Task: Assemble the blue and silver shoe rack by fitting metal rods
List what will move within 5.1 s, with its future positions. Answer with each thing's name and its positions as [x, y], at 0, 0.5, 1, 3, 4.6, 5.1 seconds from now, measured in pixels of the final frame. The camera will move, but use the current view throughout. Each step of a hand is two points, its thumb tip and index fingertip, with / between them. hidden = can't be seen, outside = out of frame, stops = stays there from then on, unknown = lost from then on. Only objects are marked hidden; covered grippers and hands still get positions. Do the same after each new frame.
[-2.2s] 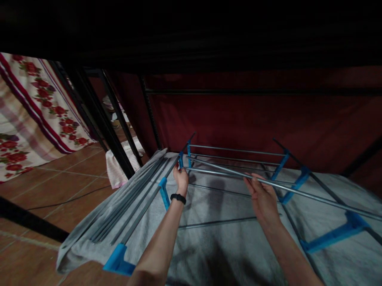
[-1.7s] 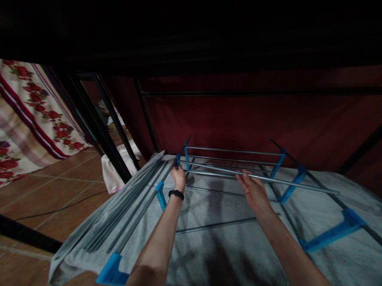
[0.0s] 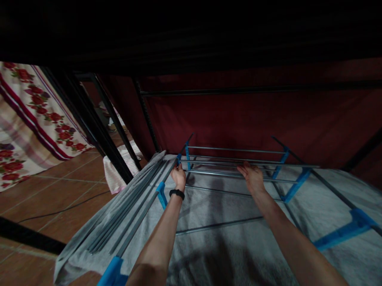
silver metal rod: [246, 164] [245, 162] [245, 162] [226, 161] [222, 163] [221, 162]
left hand: [181, 164]/[180, 162] [181, 165]/[180, 163] [180, 165]/[180, 162] [306, 170]/[304, 167] [299, 171]/[297, 171] [297, 171]/[297, 170]
right hand: [243, 161]/[249, 170] [242, 159]/[246, 165] [242, 159]/[245, 163] outside unknown

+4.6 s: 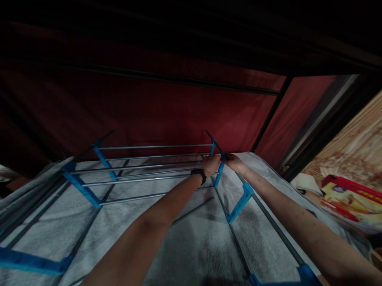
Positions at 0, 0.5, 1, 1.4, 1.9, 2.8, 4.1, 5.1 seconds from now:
left hand: [220, 161]/[220, 161] [220, 161]/[220, 160] [218, 160]/[219, 160] [217, 160]/[218, 159] [218, 162]/[219, 160] [207, 167]/[212, 163] [215, 174]/[215, 176] [216, 170]/[215, 172]

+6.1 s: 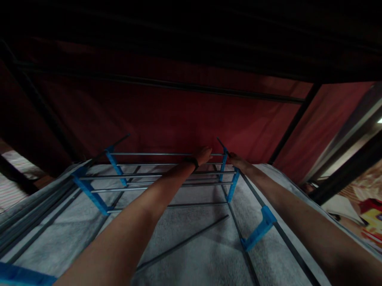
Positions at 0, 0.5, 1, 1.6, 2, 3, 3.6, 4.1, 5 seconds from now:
blue and silver shoe rack frame: [170, 186] [168, 186] [168, 187] [165, 187] [166, 186] [174, 187] [166, 189] [164, 188] [154, 202]
left hand: [212, 157]/[211, 154] [222, 157]/[223, 159] [222, 155]/[223, 158] [224, 156]/[223, 157] [224, 155]/[223, 156] [207, 156]/[206, 159] [189, 174]/[195, 167] [80, 282]/[92, 260] outside
right hand: [226, 162]/[224, 158] [224, 162]/[222, 155] [224, 163]/[221, 155] [226, 162]/[222, 155] [225, 162]/[221, 154] [224, 162]/[222, 155] [220, 160]/[221, 153] [232, 166]/[236, 158] [259, 211]/[254, 201]

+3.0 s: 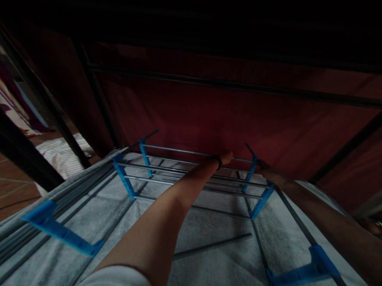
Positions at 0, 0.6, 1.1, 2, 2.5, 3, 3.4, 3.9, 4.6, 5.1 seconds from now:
blue and silver shoe rack frame: [194, 187] [187, 186] [186, 187] [179, 201] [182, 201] [183, 200] [183, 201] [179, 201] [184, 195] [183, 198]
left hand: [234, 160]/[232, 164] [216, 178]/[223, 171] [107, 258]/[118, 240] [36, 214]/[58, 212] [47, 212]/[65, 209] [44, 213]/[62, 208] [47, 213]/[58, 210] [59, 208]/[63, 208] [51, 207]/[71, 200] [53, 206]/[70, 202]
right hand: [254, 170]/[251, 162] [250, 167]/[251, 159] [269, 178]/[273, 168] [308, 248]/[296, 229] [313, 248]/[300, 230] [308, 248]/[295, 232] [307, 247]/[296, 229] [302, 232]/[290, 224] [283, 212]/[276, 188] [281, 213]/[272, 190]

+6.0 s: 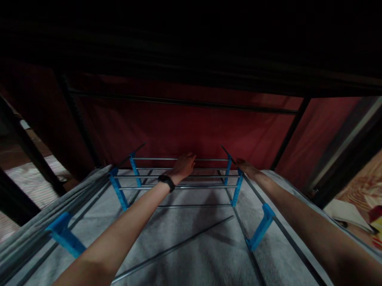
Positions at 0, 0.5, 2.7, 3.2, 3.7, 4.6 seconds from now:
left hand: [193, 163]/[196, 156] [209, 161]/[212, 162] unknown

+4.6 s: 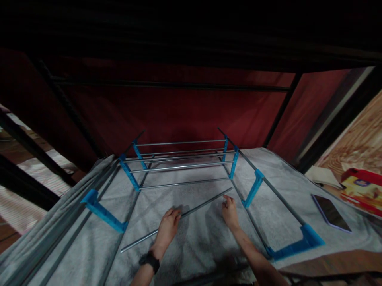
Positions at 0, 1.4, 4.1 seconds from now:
left hand: [178, 216]/[183, 213] [216, 181]/[221, 179] [147, 196]/[145, 192]
right hand: [225, 204]/[223, 196] [235, 187]/[234, 180] [232, 188]/[237, 180]

